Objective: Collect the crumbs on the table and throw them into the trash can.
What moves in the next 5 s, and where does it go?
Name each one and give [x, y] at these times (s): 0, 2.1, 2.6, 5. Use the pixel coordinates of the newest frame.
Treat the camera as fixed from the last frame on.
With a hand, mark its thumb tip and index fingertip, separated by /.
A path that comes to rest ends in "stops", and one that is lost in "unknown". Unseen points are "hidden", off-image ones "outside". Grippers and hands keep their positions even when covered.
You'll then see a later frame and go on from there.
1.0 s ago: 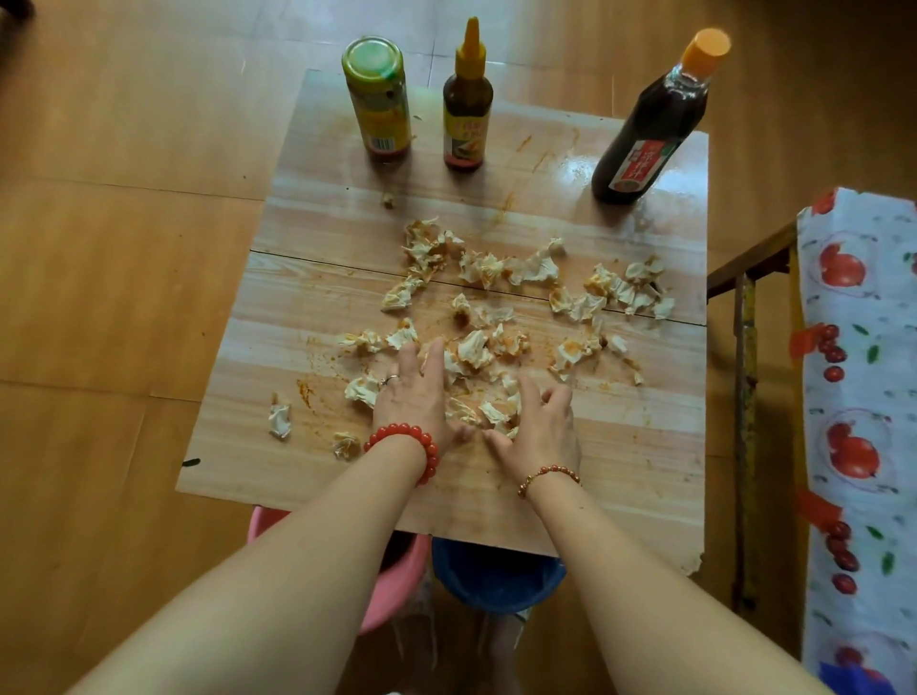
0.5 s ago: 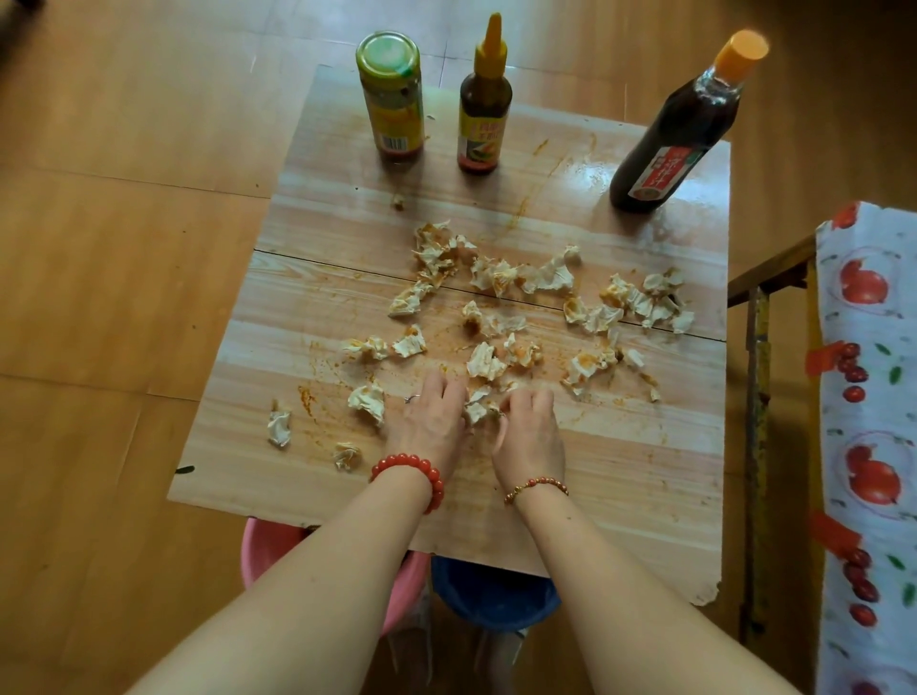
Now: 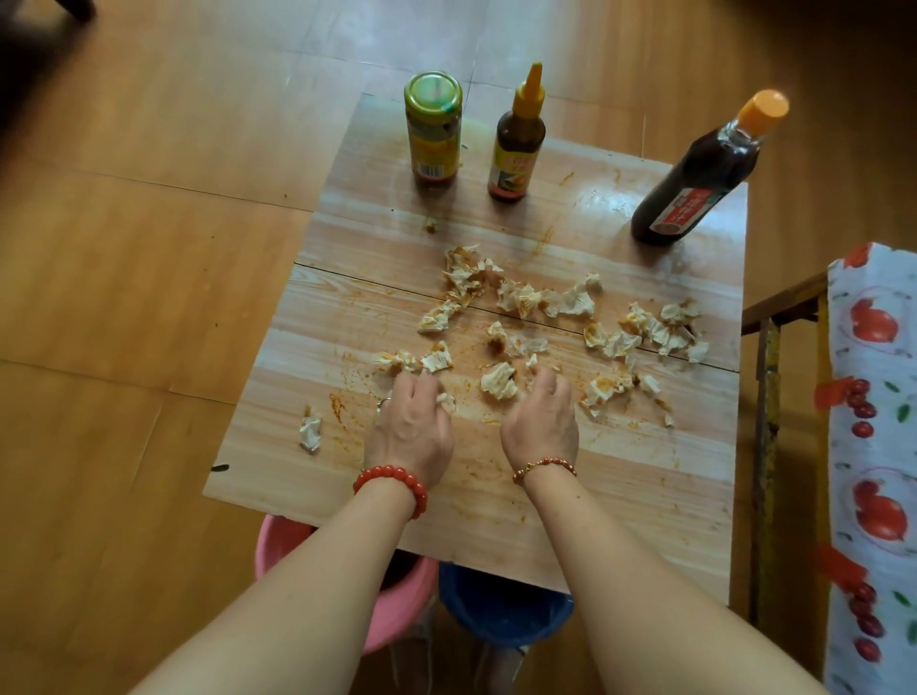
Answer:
bunch of crumpled tissue scraps: [466, 394] [520, 586] [557, 651] hidden
left hand: [428, 408]/[422, 411] [504, 622]/[489, 590] [540, 662]/[519, 641] unknown
right hand: [530, 400]/[537, 365] [552, 582]/[558, 563] [584, 656]/[586, 640] [491, 424]/[500, 400]

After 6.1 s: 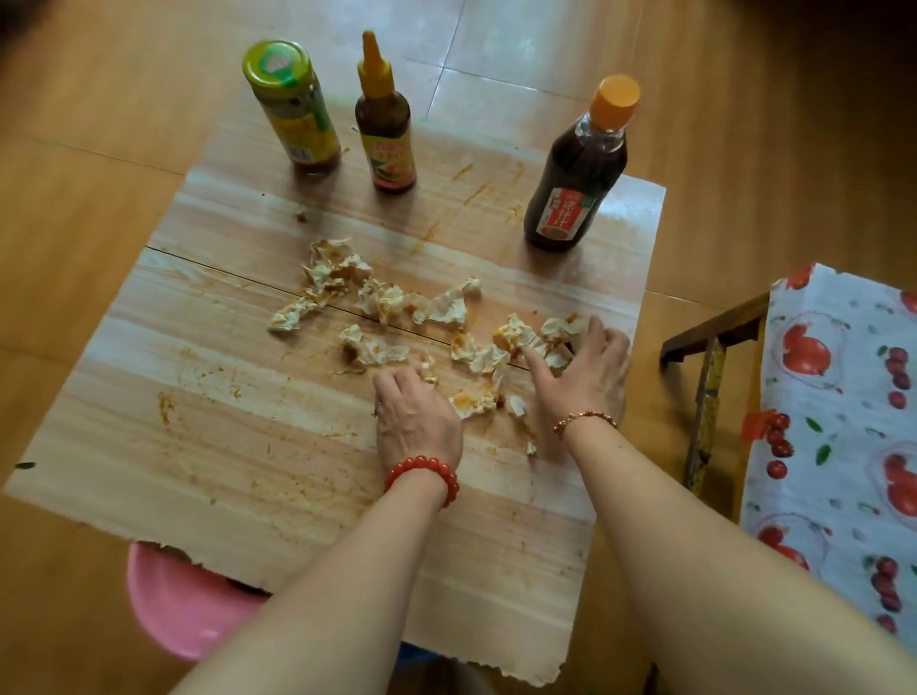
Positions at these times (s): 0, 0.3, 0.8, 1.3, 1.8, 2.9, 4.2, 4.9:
bunch of crumpled tissue scraps: [516, 358] [504, 358] [503, 351] [499, 366] [443, 509] [393, 628] hidden hidden
left hand: [429, 381]/[410, 368] [520, 395]/[448, 335] [505, 376]/[469, 318] [483, 365]/[469, 361] [409, 526]/[399, 515] [351, 657]/[359, 619] [394, 563]/[399, 561] [447, 446]/[448, 437]
right hand: [531, 345]/[593, 315] [505, 336]/[574, 301] [520, 342]/[523, 311] [533, 368]/[521, 349] [470, 532]/[462, 503] [402, 674]/[420, 630] [490, 543]/[496, 521] [527, 437]/[539, 420]

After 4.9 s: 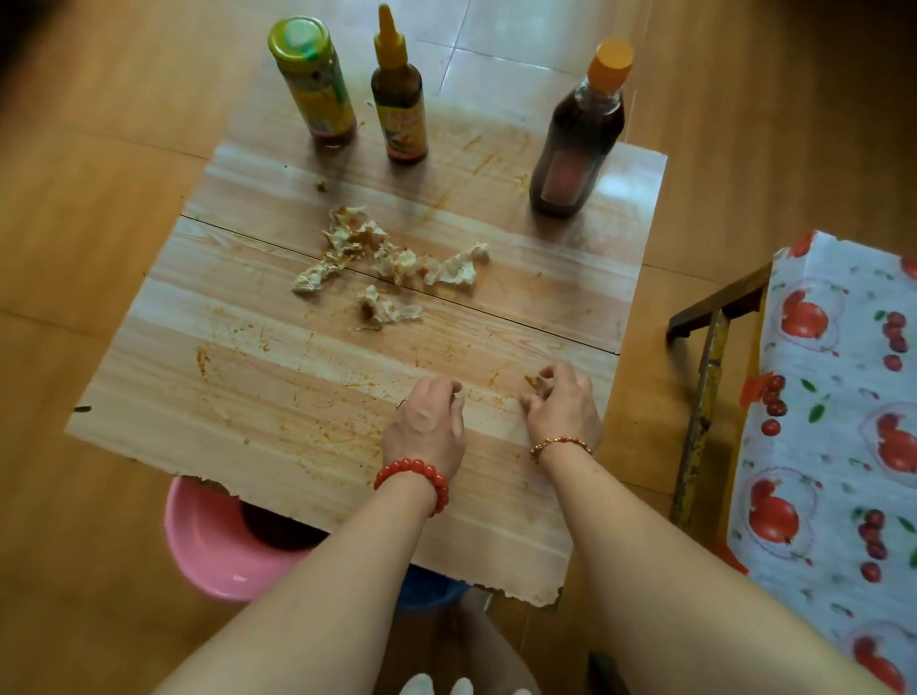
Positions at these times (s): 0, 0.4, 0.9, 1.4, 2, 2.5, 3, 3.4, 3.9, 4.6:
bunch of stained tissue scraps: [384, 261] [384, 261] [384, 261] [371, 254] [397, 261] [396, 281] [414, 297] [420, 288] hidden hidden
left hand: [457, 390]/[457, 385] [428, 379]/[431, 373] [341, 312]/[324, 286] [351, 254]/[306, 211] [379, 250]/[374, 224] [346, 247]/[338, 253] [360, 302]/[361, 285] [414, 299]/[363, 271] [422, 306]/[393, 293] [401, 349]/[385, 348]
right hand: [530, 388]/[541, 373] [516, 377]/[517, 386] [474, 312]/[462, 283] [386, 226]/[465, 234] [415, 256]/[422, 239] [459, 255]/[454, 237] [485, 262]/[486, 245] [449, 250]/[500, 235] [471, 254]/[480, 253] [465, 320]/[473, 320]

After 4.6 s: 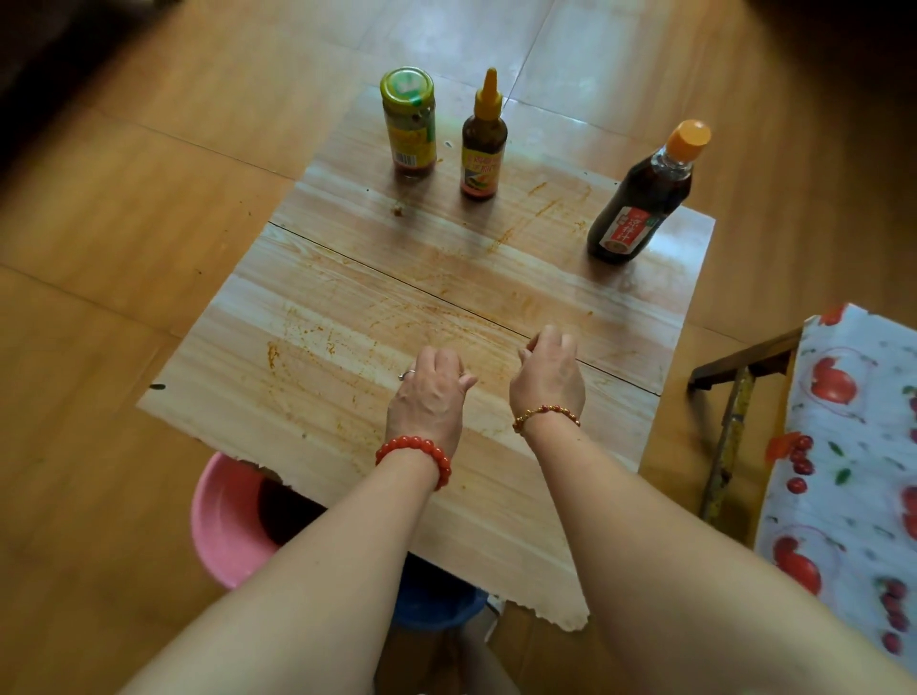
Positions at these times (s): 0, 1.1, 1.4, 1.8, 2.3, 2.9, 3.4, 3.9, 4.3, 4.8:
left hand: [471, 365]/[453, 362] [387, 629]/[372, 623] [392, 613]/[390, 584] [399, 618]/[397, 545] [389, 594]/[406, 572] [398, 616]/[404, 607] [427, 474]/[422, 498] [405, 344]/[407, 354] [381, 279]/[386, 283] [393, 257]/[390, 271]
right hand: [529, 345]/[534, 346] [423, 624]/[431, 623] [438, 619]/[446, 610] [437, 621]/[477, 586] [447, 615]/[468, 585] [443, 618]/[435, 608] [497, 474]/[493, 501] [519, 366]/[495, 338] [491, 285]/[494, 270] [477, 258]/[484, 248]

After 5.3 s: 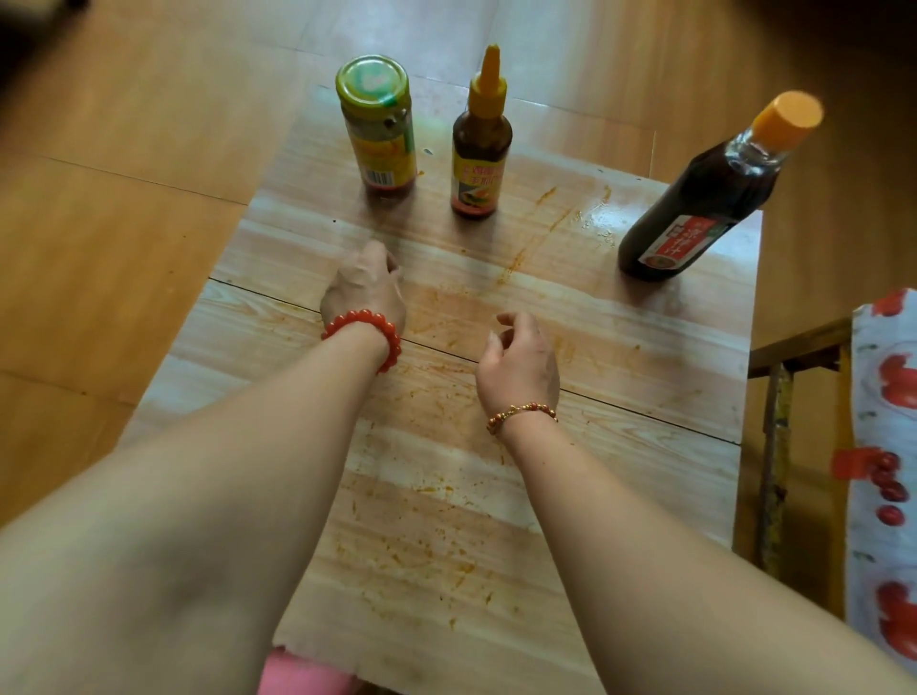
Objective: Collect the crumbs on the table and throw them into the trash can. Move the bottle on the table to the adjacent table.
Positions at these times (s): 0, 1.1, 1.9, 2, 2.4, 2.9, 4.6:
dark sauce bottle with orange cap: [706, 199] [706, 199] [706, 199] [706, 199] [706, 199] [706, 199] outside
left hand: [396, 275]/[384, 296] outside outside outside [503, 691]/[501, 673] [622, 350]/[614, 325] outside
right hand: [498, 330]/[499, 313] outside outside outside [641, 658]/[619, 627] [762, 333]/[798, 292] outside

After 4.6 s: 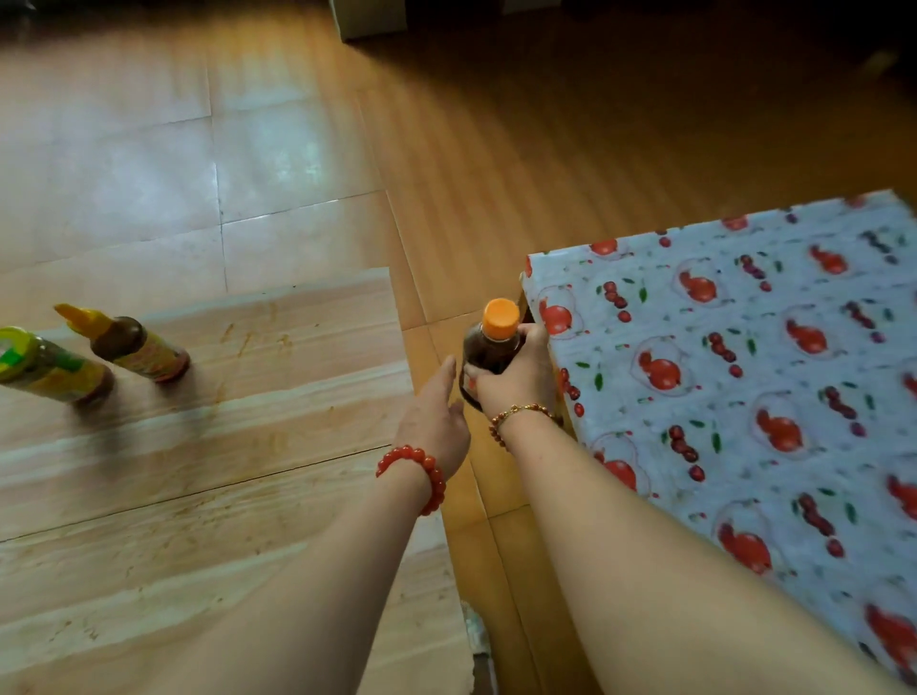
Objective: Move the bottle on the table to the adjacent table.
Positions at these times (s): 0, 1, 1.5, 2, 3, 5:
dark sauce bottle with orange cap: [491, 351] [708, 497] [721, 504] stops
left hand: [459, 400]/[452, 347] [627, 492]/[631, 454] [468, 442]/[463, 403] [153, 513]/[150, 464] [123, 426]/[103, 399] unknown
right hand: [468, 361]/[508, 331] [700, 484]/[733, 496] unknown

